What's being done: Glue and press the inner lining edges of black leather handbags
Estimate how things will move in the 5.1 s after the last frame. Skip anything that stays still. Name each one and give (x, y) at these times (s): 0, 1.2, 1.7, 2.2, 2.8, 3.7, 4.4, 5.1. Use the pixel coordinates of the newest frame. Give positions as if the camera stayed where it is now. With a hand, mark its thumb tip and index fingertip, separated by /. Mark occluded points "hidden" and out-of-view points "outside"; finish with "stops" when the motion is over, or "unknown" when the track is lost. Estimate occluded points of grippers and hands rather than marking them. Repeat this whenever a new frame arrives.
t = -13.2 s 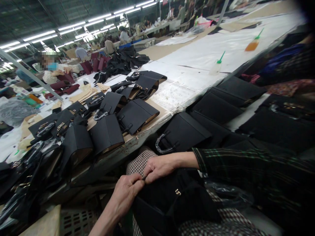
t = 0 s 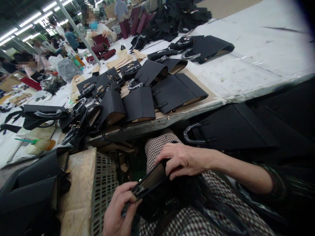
black leather handbag with gold hardware: (160, 193) (161, 186) (160, 187) (164, 187) (169, 184) (170, 190) (179, 196) (192, 202)
left hand: (134, 198)/(135, 204) (143, 178)/(143, 180) (144, 179)/(142, 181) (149, 172)/(148, 167) (155, 168)/(153, 173) (156, 170)/(153, 177) (172, 161)/(170, 159) (160, 189)/(160, 182)
right hand: (172, 181)/(171, 178) (165, 160)/(168, 159) (167, 158)/(169, 159) (168, 160)/(170, 160) (170, 159)/(175, 159) (177, 162)/(178, 156) (181, 166)/(176, 151) (230, 187)/(197, 154)

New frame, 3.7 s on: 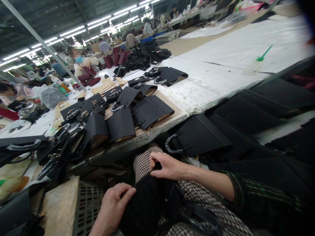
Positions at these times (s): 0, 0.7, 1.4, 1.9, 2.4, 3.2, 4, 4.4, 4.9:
black leather handbag with gold hardware: (149, 205) (156, 209) (164, 210) (160, 197) (162, 189) (165, 192) (164, 199) (160, 197) (160, 200)
left hand: (136, 187)/(135, 195) (150, 175)/(149, 173) (137, 204)/(139, 199) (139, 196)/(143, 171) (146, 176)/(143, 180) (149, 171)/(144, 176) (148, 176)/(144, 173) (135, 186)/(137, 185) (137, 183)/(136, 189)
right hand: (153, 174)/(153, 168) (154, 177)/(149, 164) (187, 187)/(164, 163) (176, 178)/(165, 171) (174, 171)/(164, 164) (174, 171)/(169, 173) (150, 182)/(156, 180) (153, 176)/(150, 178) (140, 185)/(141, 184)

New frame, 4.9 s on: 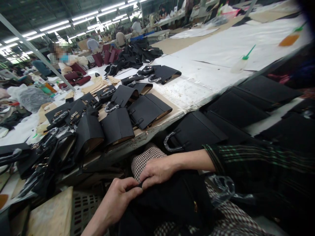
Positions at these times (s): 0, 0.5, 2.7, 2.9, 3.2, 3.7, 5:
black leather handbag with gold hardware: (168, 205) (171, 212) hidden hidden (151, 216) (145, 216) (147, 208)
left hand: (141, 189)/(140, 196) (137, 190)/(134, 204) unknown
right hand: (145, 192)/(146, 189) (148, 190)/(152, 188) (176, 144)/(172, 142) (168, 160)/(162, 159) (140, 209)/(130, 215) (131, 211)/(128, 207) (139, 185)/(143, 180)

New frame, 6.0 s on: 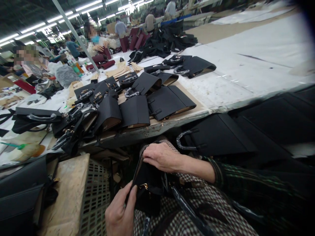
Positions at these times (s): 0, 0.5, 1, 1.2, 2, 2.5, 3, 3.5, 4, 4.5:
black leather handbag with gold hardware: (153, 186) (153, 187) (150, 188) (150, 187) (155, 186) (155, 187) (158, 191) (157, 187) (158, 179) (157, 178)
left hand: (135, 190)/(134, 182) (134, 189)/(132, 187) (135, 188)/(129, 178) (137, 180)/(135, 175) (140, 178)/(139, 177) (140, 179)/(139, 176) (144, 171)/(144, 170) (148, 167)/(148, 168) (144, 164)/(142, 168) (144, 165)/(141, 168)
right hand: (145, 160)/(147, 160) (143, 163)/(147, 162) (143, 161)/(147, 161) (143, 161)/(148, 161) (151, 164)/(154, 163) (149, 160)/(154, 161) (150, 162)/(150, 159) (155, 162)/(151, 154) (157, 153)/(157, 150) (157, 149)/(158, 149)

